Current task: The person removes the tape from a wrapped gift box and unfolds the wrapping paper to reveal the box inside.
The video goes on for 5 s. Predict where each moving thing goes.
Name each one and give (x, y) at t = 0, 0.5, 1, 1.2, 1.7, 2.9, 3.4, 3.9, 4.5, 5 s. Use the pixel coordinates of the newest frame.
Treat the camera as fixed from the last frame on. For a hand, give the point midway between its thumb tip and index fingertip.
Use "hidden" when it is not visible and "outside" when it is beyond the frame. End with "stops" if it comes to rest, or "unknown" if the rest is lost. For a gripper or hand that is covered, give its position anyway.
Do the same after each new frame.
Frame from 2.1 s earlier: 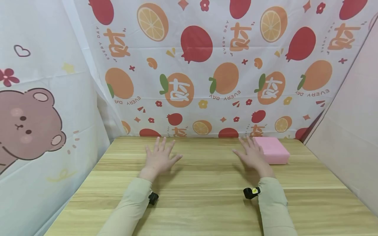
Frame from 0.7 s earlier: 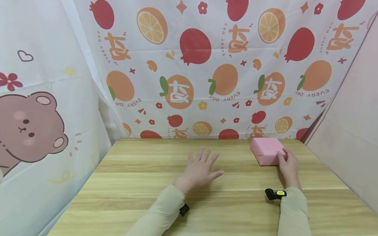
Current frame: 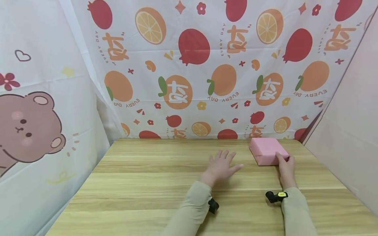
gift box: (268, 151) (264, 151) (255, 152) (247, 153) (236, 152) (216, 155) (211, 156) (212, 156) (212, 153) (213, 150)
pink wrapping paper: (268, 151) (264, 151) (255, 152) (247, 153) (236, 152) (216, 155) (211, 156) (212, 156) (212, 153) (213, 150)
left hand: (229, 159) (232, 155) (229, 157) (228, 158) (219, 157) (194, 153) (189, 153) (189, 151) (190, 149) (191, 147)
right hand: (275, 152) (268, 153) (255, 152) (247, 152) (235, 152) (214, 156) (216, 155) (217, 154) stops

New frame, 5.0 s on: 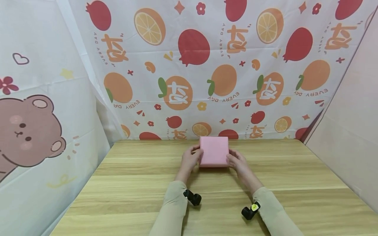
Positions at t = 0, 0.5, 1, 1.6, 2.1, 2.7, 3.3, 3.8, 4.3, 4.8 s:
gift box: (214, 151) (215, 151) (217, 151) (217, 152) (217, 155) (216, 158) (215, 160) stops
pink wrapping paper: (214, 151) (215, 151) (217, 151) (217, 152) (217, 155) (216, 158) (215, 160) stops
right hand: (218, 152) (221, 148) (222, 147) (221, 151) (221, 156) (222, 162) (219, 169) (220, 156) (213, 152) (215, 152)

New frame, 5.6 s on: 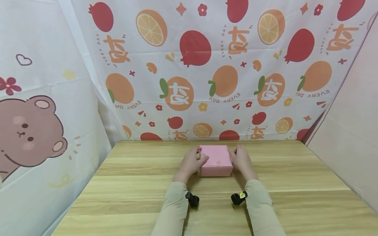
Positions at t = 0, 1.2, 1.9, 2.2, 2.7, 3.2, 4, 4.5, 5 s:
right hand: (223, 154) (232, 158) (231, 155) (228, 154) (218, 153) (211, 153) (212, 153) (218, 154) (222, 156)

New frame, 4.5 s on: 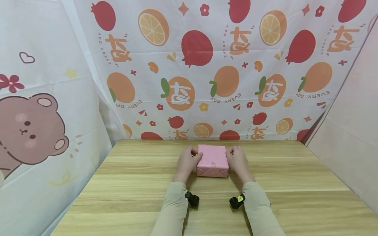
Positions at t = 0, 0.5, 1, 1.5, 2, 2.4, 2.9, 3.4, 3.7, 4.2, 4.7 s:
right hand: (219, 154) (223, 156) (222, 155) (222, 153) (221, 154) (219, 154) (214, 151) (211, 151) (213, 151) (213, 153) (219, 154)

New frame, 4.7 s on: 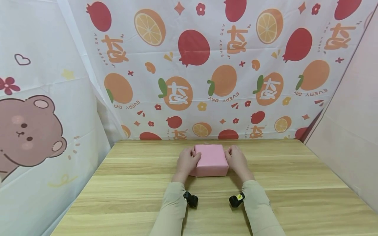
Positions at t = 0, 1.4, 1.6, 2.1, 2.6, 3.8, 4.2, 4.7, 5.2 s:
pink wrapping paper: (211, 160) (213, 160) (212, 160) (212, 158) (213, 157) (213, 169) (213, 179) (213, 183) (214, 185)
left hand: (188, 156) (188, 154) (189, 152) (190, 147) (193, 144) (200, 165) (198, 193) (196, 215) (193, 214)
right hand: (217, 154) (227, 153) (218, 149) (213, 145) (212, 142) (209, 165) (218, 189) (211, 205) (204, 216)

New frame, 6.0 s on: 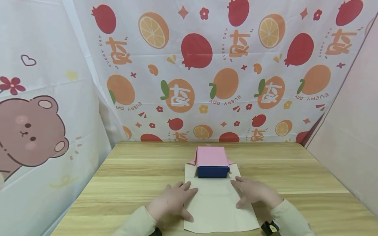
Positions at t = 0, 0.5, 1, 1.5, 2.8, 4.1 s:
left hand: (186, 206) (183, 201) (187, 189) (188, 178) (182, 144) (183, 161)
right hand: (224, 195) (224, 190) (222, 181) (221, 170) (219, 144) (219, 158)

